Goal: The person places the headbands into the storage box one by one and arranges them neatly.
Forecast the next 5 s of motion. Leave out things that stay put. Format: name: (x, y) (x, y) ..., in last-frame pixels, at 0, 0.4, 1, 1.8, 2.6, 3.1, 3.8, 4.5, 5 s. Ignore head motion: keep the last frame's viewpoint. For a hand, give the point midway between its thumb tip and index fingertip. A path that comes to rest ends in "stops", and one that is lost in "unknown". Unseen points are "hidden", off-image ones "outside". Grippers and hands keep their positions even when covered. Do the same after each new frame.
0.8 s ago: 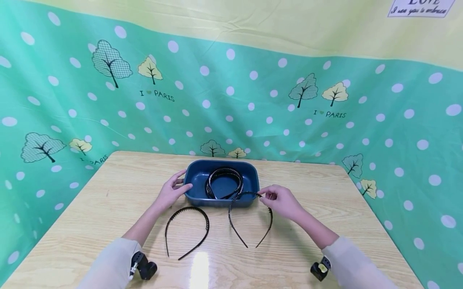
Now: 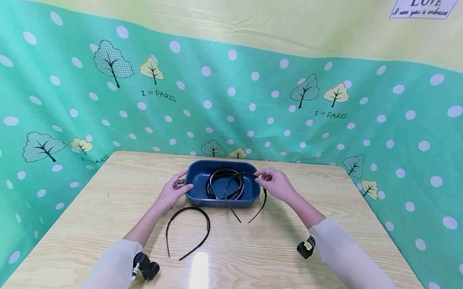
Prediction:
black toothed headband: (245, 194) (242, 188) (241, 185) (238, 178) (234, 174) (229, 177) (227, 180) stops
right hand: (253, 179) (250, 173) (248, 170) (247, 165) (244, 161) (238, 163) (235, 167) stops

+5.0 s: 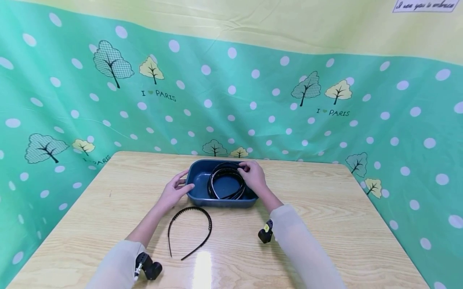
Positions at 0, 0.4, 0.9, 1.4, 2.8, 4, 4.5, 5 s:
right hand: (236, 168) (236, 167) (237, 168) (237, 168) (228, 179) (212, 212) (209, 219) (203, 220)

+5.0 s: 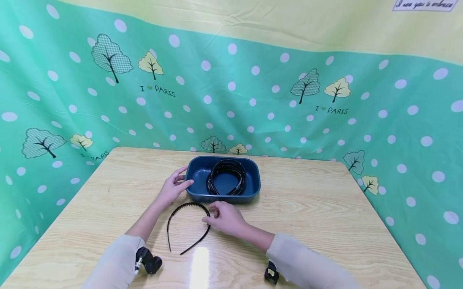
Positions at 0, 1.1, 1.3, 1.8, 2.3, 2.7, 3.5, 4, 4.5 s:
black toothed headband: (189, 226) (192, 227) (193, 229) (195, 233) (195, 235) (197, 236) (202, 233) (202, 231) (205, 224)
right hand: (202, 216) (202, 215) (203, 216) (204, 216) (205, 218) (207, 218) (211, 214) (212, 212) (215, 206)

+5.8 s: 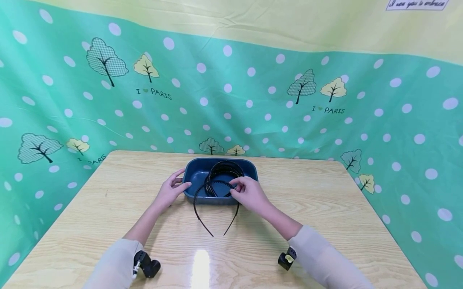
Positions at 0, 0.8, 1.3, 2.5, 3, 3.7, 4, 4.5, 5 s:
black toothed headband: (216, 204) (224, 193) (227, 185) (233, 175) (234, 173) (231, 173) (230, 173) stops
right hand: (227, 189) (237, 178) (240, 173) (246, 166) (246, 163) (242, 163) (241, 163) stops

